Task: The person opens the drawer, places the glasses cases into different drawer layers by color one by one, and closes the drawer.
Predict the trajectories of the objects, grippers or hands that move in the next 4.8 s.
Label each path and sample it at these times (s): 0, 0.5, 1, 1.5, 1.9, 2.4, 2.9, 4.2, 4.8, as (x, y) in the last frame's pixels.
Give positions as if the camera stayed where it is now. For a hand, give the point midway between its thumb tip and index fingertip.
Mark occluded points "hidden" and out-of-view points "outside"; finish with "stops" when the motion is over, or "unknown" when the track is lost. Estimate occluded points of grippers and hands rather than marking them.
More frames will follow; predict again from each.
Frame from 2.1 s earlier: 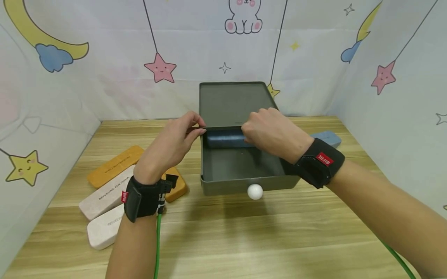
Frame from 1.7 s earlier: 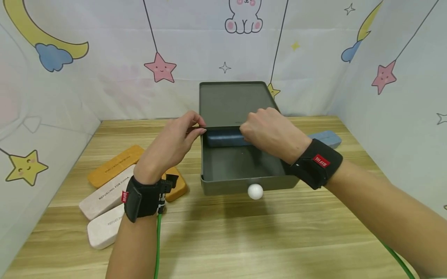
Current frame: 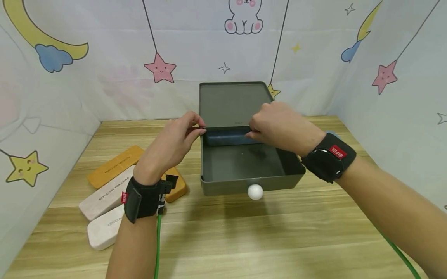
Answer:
blue glasses case: (332, 135) (332, 135) (332, 135) (332, 135) (332, 135) (332, 135) (332, 135) (319, 144) (319, 145)
right hand: (252, 138) (274, 129) (294, 129) (299, 130) (298, 133) (298, 138) (296, 143) (305, 144) (306, 142)

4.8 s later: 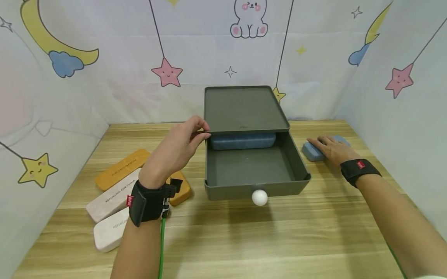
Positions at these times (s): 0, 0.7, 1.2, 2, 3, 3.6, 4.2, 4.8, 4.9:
blue glasses case: (325, 148) (327, 149) (326, 149) (328, 150) (335, 156) (338, 155) (341, 154) (346, 148) (347, 148)
right hand: (313, 146) (310, 148) (309, 149) (312, 150) (317, 157) (319, 156) (322, 154) (326, 149) (327, 148)

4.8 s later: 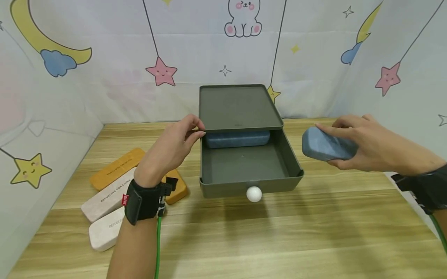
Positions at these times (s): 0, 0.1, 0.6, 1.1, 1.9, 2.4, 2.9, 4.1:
blue glasses case: (337, 145) (337, 144) (334, 141) (324, 138) (292, 137) (275, 140) (258, 144) (247, 161)
right hand: (318, 146) (319, 145) (315, 143) (303, 140) (270, 138) (254, 140) (239, 145) (226, 162)

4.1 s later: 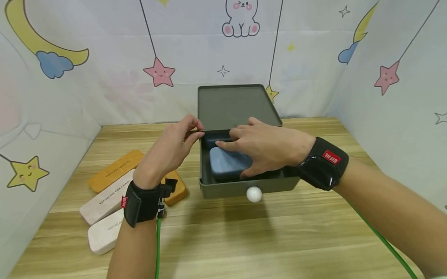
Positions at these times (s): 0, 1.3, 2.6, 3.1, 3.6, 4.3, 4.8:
right hand: (225, 162) (223, 162) (260, 169) (263, 190) (252, 199) (247, 195) (249, 189)

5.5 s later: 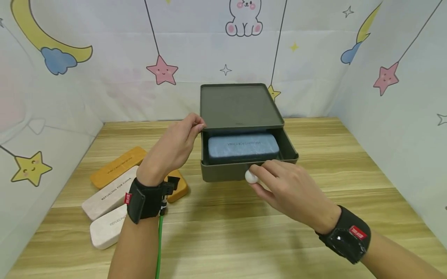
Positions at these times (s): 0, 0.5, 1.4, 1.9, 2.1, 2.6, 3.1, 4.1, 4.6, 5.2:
dark green drawer with white knob: (247, 154) (245, 148) (243, 141) (243, 139) stops
right hand: (248, 177) (245, 168) (242, 152) (240, 146) (239, 144) (240, 143) (239, 145) (270, 130) stops

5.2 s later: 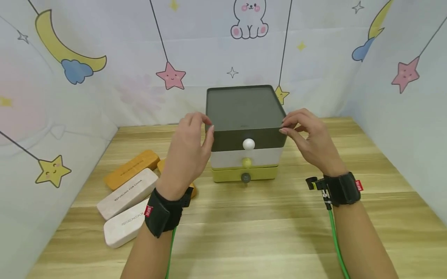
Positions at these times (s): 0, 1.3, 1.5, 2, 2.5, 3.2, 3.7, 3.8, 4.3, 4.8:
white drawer with yellow knob: (245, 158) (246, 158) (246, 158) (246, 161) (246, 165) (249, 171) (250, 175) (250, 177) (252, 185) (253, 190)
left hand: (208, 128) (244, 164) (244, 163) (244, 165) (243, 173) (245, 188) (247, 200) (247, 202) (251, 215) (254, 224)

